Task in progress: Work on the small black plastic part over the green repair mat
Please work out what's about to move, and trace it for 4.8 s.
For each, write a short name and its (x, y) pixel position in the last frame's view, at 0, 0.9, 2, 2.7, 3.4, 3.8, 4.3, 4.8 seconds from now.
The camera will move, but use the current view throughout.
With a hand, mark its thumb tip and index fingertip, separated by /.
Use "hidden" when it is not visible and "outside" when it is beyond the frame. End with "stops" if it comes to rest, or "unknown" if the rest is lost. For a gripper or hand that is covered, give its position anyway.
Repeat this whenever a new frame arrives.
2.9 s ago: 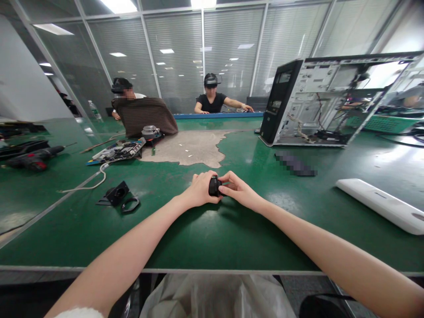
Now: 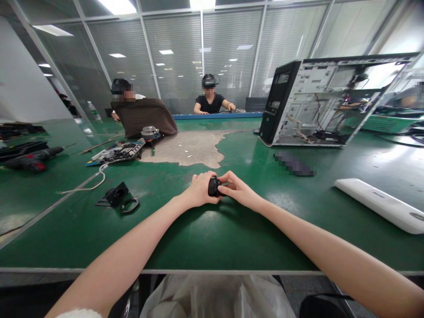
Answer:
left hand: (220, 198)/(218, 179) (220, 198)/(218, 179) (220, 199)/(219, 179) (220, 199)/(218, 179) (221, 199)/(219, 179) (224, 201)/(220, 179) (213, 178)/(218, 179) (212, 178)/(216, 178)

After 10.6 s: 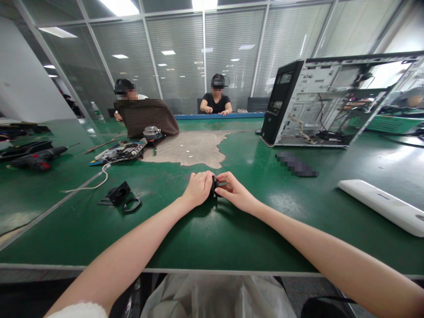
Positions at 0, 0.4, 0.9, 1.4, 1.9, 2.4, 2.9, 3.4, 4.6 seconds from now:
left hand: (210, 175)/(215, 178) (211, 175)/(216, 179) (211, 175)/(216, 179) (211, 175)/(216, 179) (210, 175)/(216, 179) (215, 176)/(217, 177) (224, 200)/(220, 175) (225, 202)/(219, 178) (221, 201)/(220, 179)

